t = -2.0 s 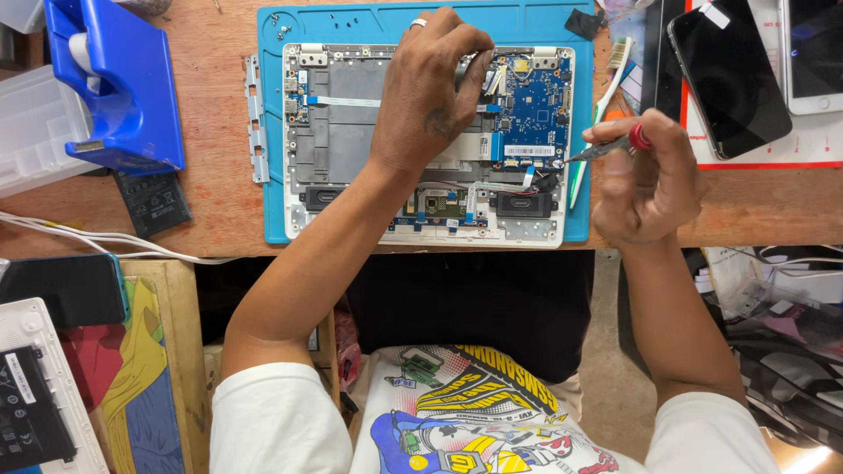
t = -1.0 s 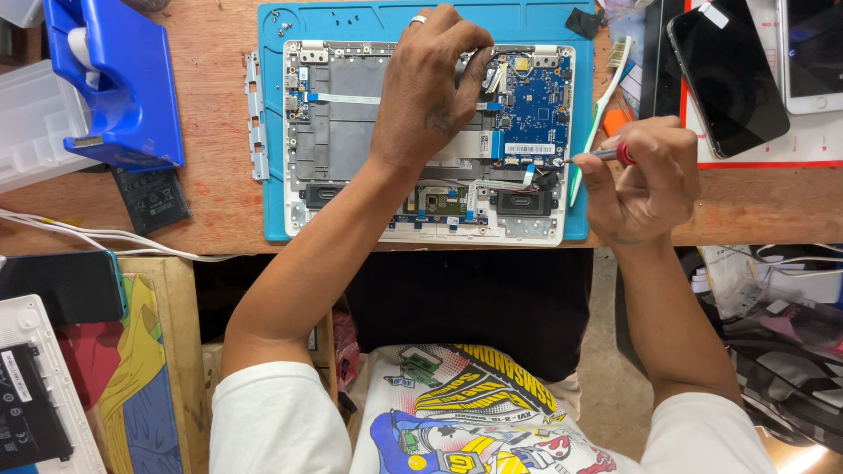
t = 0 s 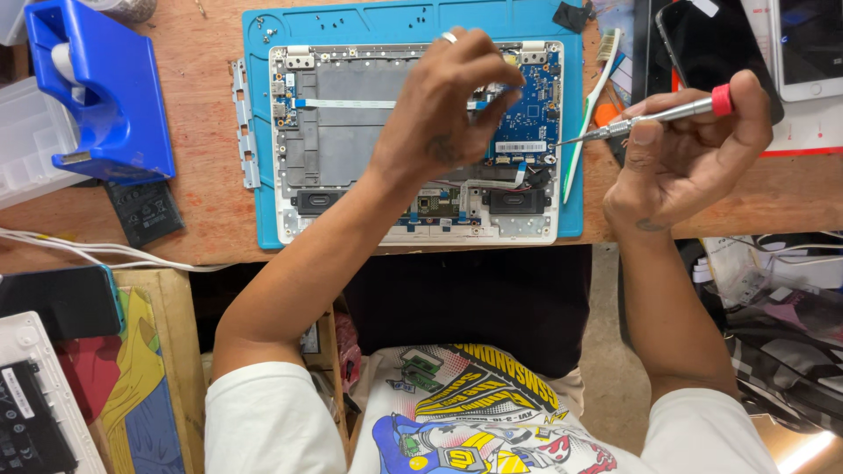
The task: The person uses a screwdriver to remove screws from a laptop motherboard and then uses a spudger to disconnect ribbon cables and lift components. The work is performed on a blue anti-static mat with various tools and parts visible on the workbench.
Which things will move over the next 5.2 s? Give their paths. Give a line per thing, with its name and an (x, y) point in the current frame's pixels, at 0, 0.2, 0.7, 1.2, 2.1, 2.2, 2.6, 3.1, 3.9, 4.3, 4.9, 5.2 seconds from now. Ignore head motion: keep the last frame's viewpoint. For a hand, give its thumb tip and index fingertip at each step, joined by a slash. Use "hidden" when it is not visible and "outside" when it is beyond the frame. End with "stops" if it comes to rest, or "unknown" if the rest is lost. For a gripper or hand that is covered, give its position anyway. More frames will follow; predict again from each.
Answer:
precision screwdriver with red cap: (648, 120) (643, 120) (654, 122) (647, 117) (638, 117) (638, 117) (641, 116) (621, 126) (589, 42) (573, 40) (572, 12) (572, 12)
left hand: (516, 94)/(515, 91) (549, 153)/(545, 127) (532, 124)/(531, 124) (389, 1)/(369, 11) (389, 15)/(395, 7) (390, 18)/(399, 10) unknown
right hand: (639, 124)/(738, 85) (637, 121)/(733, 90) (649, 124)/(752, 92) (643, 113)/(745, 82) (638, 111)/(729, 83) (637, 112)/(728, 82) (643, 110)/(731, 75) (626, 101)/(670, 50) (582, 37)/outside (556, 45)/(555, 2) (580, 39)/(557, 38) (575, 41)/(556, 41)

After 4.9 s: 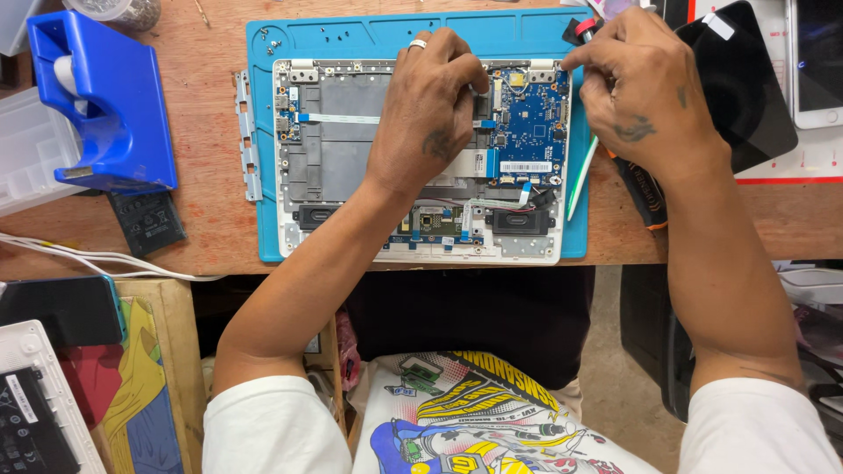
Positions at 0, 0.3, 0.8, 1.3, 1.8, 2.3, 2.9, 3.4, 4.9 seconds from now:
left hand: (467, 86)/(479, 95) (476, 87)/(484, 92) (473, 91)/(484, 91) (471, 106)/(491, 91) (467, 112)/(491, 89) (467, 115)/(491, 88) (484, 107)/(482, 94) (499, 140)/(496, 130) (456, 187)/(457, 164)
right hand: (595, 66)/(573, 64) (590, 68)/(571, 67) (584, 73)/(576, 65) (579, 75)/(577, 71) (557, 83)/(566, 65) (560, 90)/(567, 72) (562, 85)/(568, 72) (549, 87)/(551, 74) (505, 169)/(482, 164)

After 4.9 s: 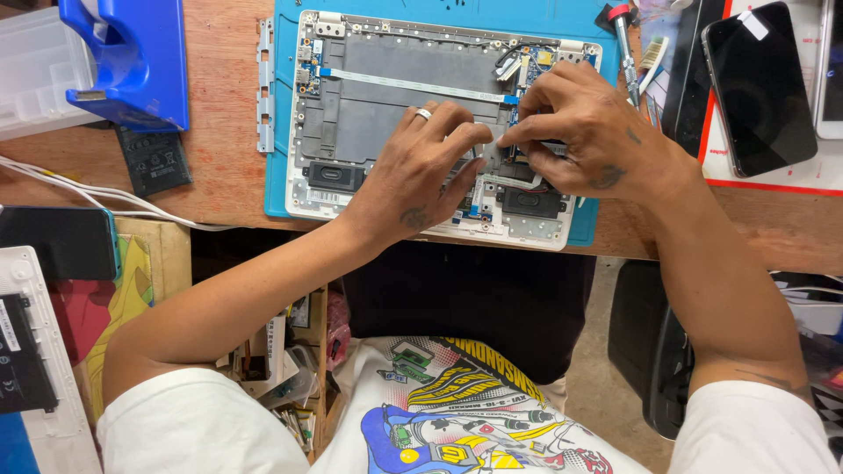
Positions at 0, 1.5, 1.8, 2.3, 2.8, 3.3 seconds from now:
left hand: (480, 163)/(486, 140) (493, 165)/(491, 160) (499, 171)/(502, 159) stops
right hand: (530, 152)/(509, 145) (602, 73)/(595, 74) (596, 71)/(592, 71) (610, 56)/(600, 48) (622, 47)/(600, 40) (593, 76)/(598, 44)

